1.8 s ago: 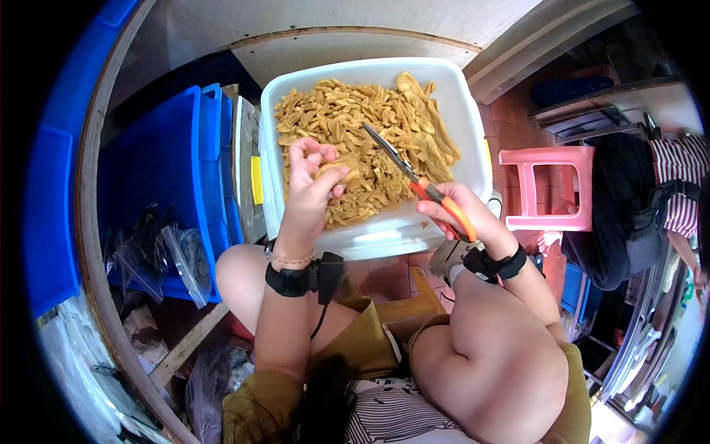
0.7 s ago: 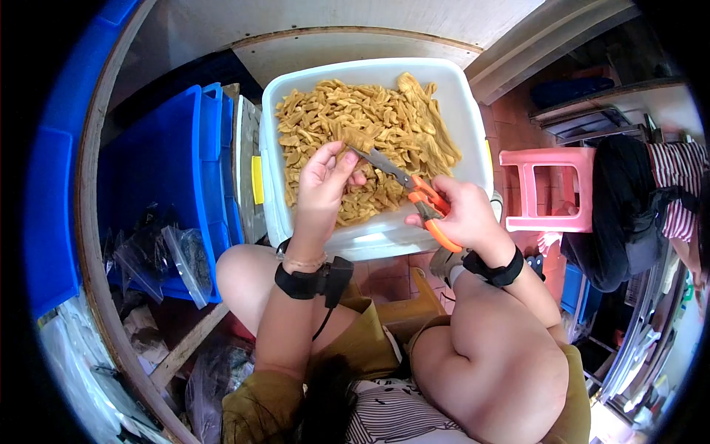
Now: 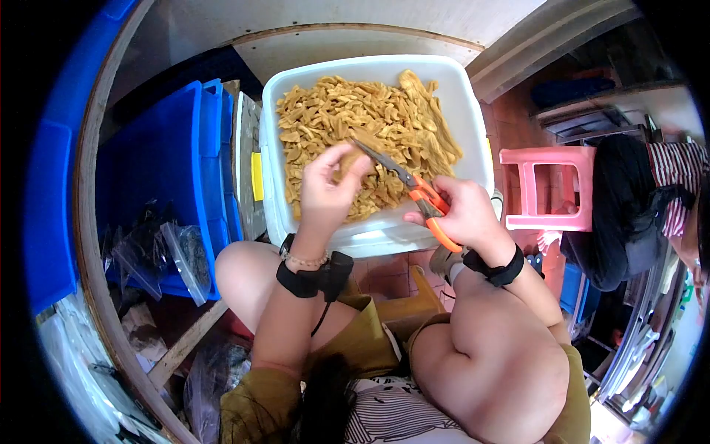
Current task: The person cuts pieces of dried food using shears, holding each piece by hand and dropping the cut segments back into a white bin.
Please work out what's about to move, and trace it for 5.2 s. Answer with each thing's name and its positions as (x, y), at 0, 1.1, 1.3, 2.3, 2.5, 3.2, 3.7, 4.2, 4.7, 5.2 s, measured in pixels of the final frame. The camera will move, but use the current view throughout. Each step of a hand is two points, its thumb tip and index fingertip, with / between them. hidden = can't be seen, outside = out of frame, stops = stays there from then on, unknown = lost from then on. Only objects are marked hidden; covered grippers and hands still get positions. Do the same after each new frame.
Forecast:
short piece of yellow dried food: (349, 159) (348, 141) (351, 146) (331, 159) (338, 165) (338, 138) (361, 157) (347, 162) (349, 167) (343, 147)
left hand: (362, 154)/(358, 145) (345, 146)/(349, 140) (354, 150)/(356, 145) (341, 157)/(337, 147) (349, 158)/(345, 147) (336, 143)/(333, 131) (363, 161)/(354, 156) (357, 164)/(346, 159) (362, 166)/(354, 162) (345, 151)/(343, 138)
right hand: (406, 216)/(443, 206) (409, 219)/(442, 205) (408, 219)/(441, 205) (405, 204)/(438, 200) (402, 211)/(434, 202) (409, 210)/(437, 196) (400, 222)/(431, 199) (410, 213)/(438, 205) (406, 208)/(438, 200) (410, 199)/(437, 198)

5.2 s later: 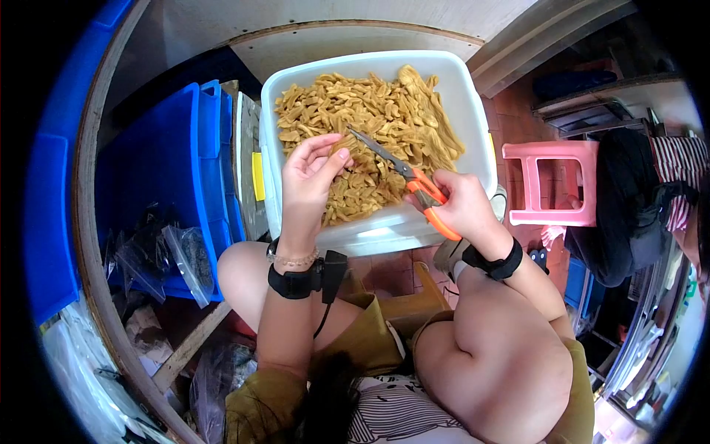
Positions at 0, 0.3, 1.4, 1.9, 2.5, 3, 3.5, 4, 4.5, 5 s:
orange-handled shears: (412, 175) (414, 176) (406, 183) (426, 179) (418, 189) (412, 197) (411, 194) (414, 184) (422, 177) (412, 185)
short piece of yellow dried food: (342, 145) (334, 141) (343, 151) (335, 138) (343, 147) (338, 143) (354, 168) (360, 155) (343, 140) (359, 155)
left hand: (343, 149)/(341, 136) (328, 142)/(325, 132) (347, 152)/(343, 145) (336, 146)/(329, 133) (344, 155)/(345, 120) (345, 149)/(339, 114) (363, 171)/(321, 110) (360, 158)/(356, 146) (336, 145)/(335, 139) (357, 154)/(353, 150)

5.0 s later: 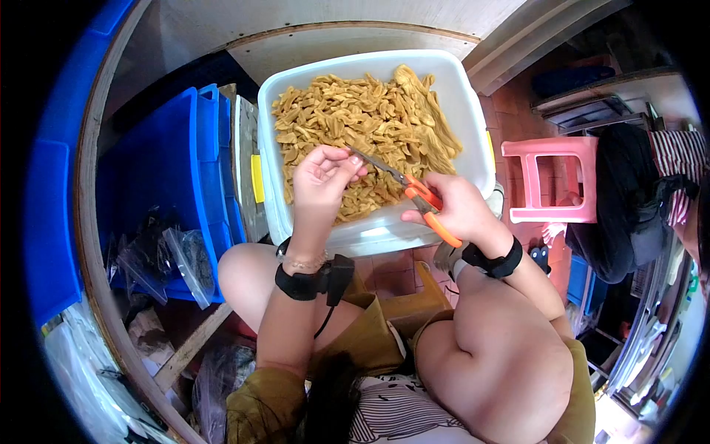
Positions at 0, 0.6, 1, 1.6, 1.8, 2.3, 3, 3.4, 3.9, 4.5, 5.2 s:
orange-handled shears: (408, 184) (403, 176) (397, 173) (401, 184) (402, 186) (401, 184) (404, 186) (406, 183) (408, 183) (406, 187) (419, 158)
short piece of yellow dried food: (355, 155) (343, 146) (350, 154) (348, 149) (350, 150) (343, 151) (336, 143) (349, 150) (336, 152) (340, 155) (333, 148)
left hand: (353, 154)/(349, 151) (343, 149)/(341, 146) (355, 156)/(347, 154) (348, 151)/(349, 147) (347, 150)/(349, 148) (346, 153)/(343, 148) (331, 147)/(329, 139) (349, 153)/(343, 144) (341, 152)/(308, 151) (346, 157)/(311, 153) (338, 153)/(333, 134)
right hand: (407, 217)/(432, 197) (408, 202)/(434, 191) (400, 203)/(428, 189) (395, 213)/(424, 200) (396, 216)/(426, 204) (397, 211)/(420, 202) (405, 219)/(436, 200) (403, 215)/(437, 199) (407, 209)/(440, 200) (404, 213)/(438, 205) (420, 189)/(448, 189)

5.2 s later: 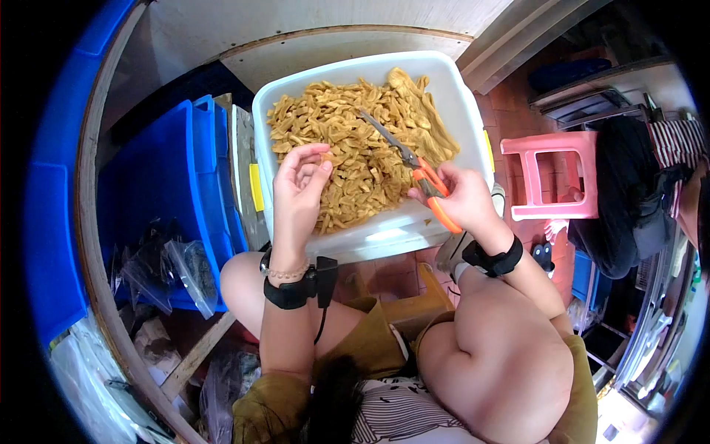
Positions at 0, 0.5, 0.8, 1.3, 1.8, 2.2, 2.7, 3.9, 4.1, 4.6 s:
orange-handled shears: (414, 162) (426, 147) (482, 153) (476, 173) (511, 154) (483, 178) (487, 175) (445, 197) (436, 201) (443, 139)
long strip of yellow dried food: hidden hidden (434, 162) (434, 162) (434, 162) (434, 162) (437, 163) (316, 176) (295, 197) (322, 187)
left hand: (332, 162)/(326, 143) (315, 155)/(316, 143) (315, 155)/(315, 143) (319, 156)/(319, 144) (330, 160)/(335, 149) (337, 162)/(340, 151) (336, 162)/(339, 152) (284, 152)/(291, 131) (263, 158)/(263, 142) (300, 149)/(335, 148)
right hand: (416, 194)/(445, 193) (435, 179)/(453, 170) (498, 179)/(512, 157) (487, 190)/(499, 177) (529, 186)/(546, 173) (493, 193)/(513, 186) (504, 196)/(517, 183) (485, 224)/(487, 195) (477, 228)/(478, 192) (464, 188)/(479, 151)

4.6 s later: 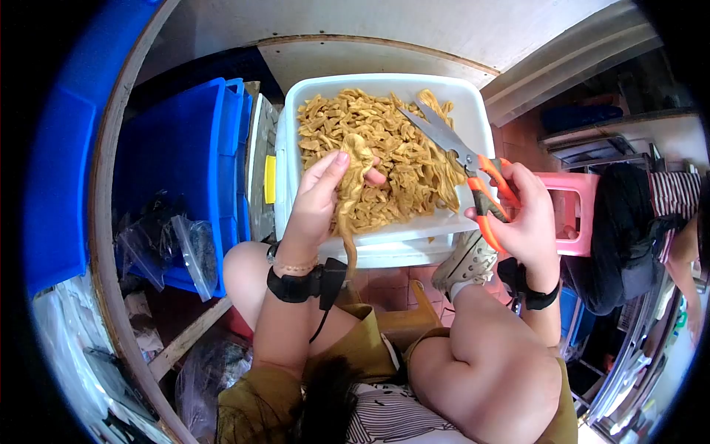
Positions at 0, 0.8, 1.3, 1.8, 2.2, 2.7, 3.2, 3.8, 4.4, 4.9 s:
orange-handled shears: (470, 164) (457, 176) (473, 167) (435, 187) (400, 184) (399, 185) (393, 184) (408, 192) (432, 186) (427, 198)
long strip of yellow dried food: (351, 189) (410, 218) (432, 233) (410, 225) (366, 202) (370, 203) (368, 199) (387, 207) (360, 188) (385, 204)
left hand: (341, 148)/(372, 154) (424, 220)/(416, 220) (436, 226)/(441, 236) (414, 195)/(435, 195) (359, 163)/(385, 166) (362, 162)/(388, 165) (361, 159)/(384, 164) (395, 183)/(404, 190) (349, 162)/(354, 154) (393, 180)/(388, 181)
right hand: (481, 211)/(500, 180) (432, 212)/(449, 202) (448, 225)/(454, 206) (458, 213)/(474, 193) (502, 272)/(514, 234) (583, 310)/(619, 299) (494, 232)/(502, 209) (426, 210)/(434, 185) (418, 227)/(443, 197) (414, 238)/(437, 190)

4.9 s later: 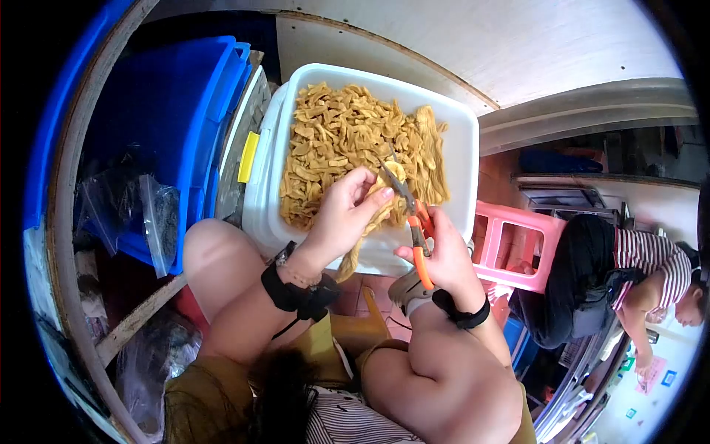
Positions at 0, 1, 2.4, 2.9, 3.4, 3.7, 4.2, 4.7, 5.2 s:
orange-handled shears: (414, 213) (408, 224) (416, 227) (414, 226) (427, 221) (412, 223) (415, 224) (414, 228) (427, 210)
long strip of yellow dried food: (374, 211) (380, 206) (376, 191) (378, 207) (363, 172) (363, 171) (369, 184) (385, 211) (360, 172)
left hand: (388, 188)/(382, 188) (380, 202)/(379, 192) (384, 187)/(379, 185) (391, 207)/(383, 204) (373, 172)/(370, 169) (369, 168)/(361, 163) (378, 178)/(369, 173) (388, 198)/(382, 190) (365, 164)/(360, 153)
right hand: (394, 250)/(424, 207) (392, 257)/(420, 242) (396, 258)/(424, 239) (400, 256)/(426, 230) (412, 249)/(435, 242) (399, 255)/(426, 240) (400, 252)/(426, 243) (395, 253)/(422, 241) (417, 239)/(440, 224)

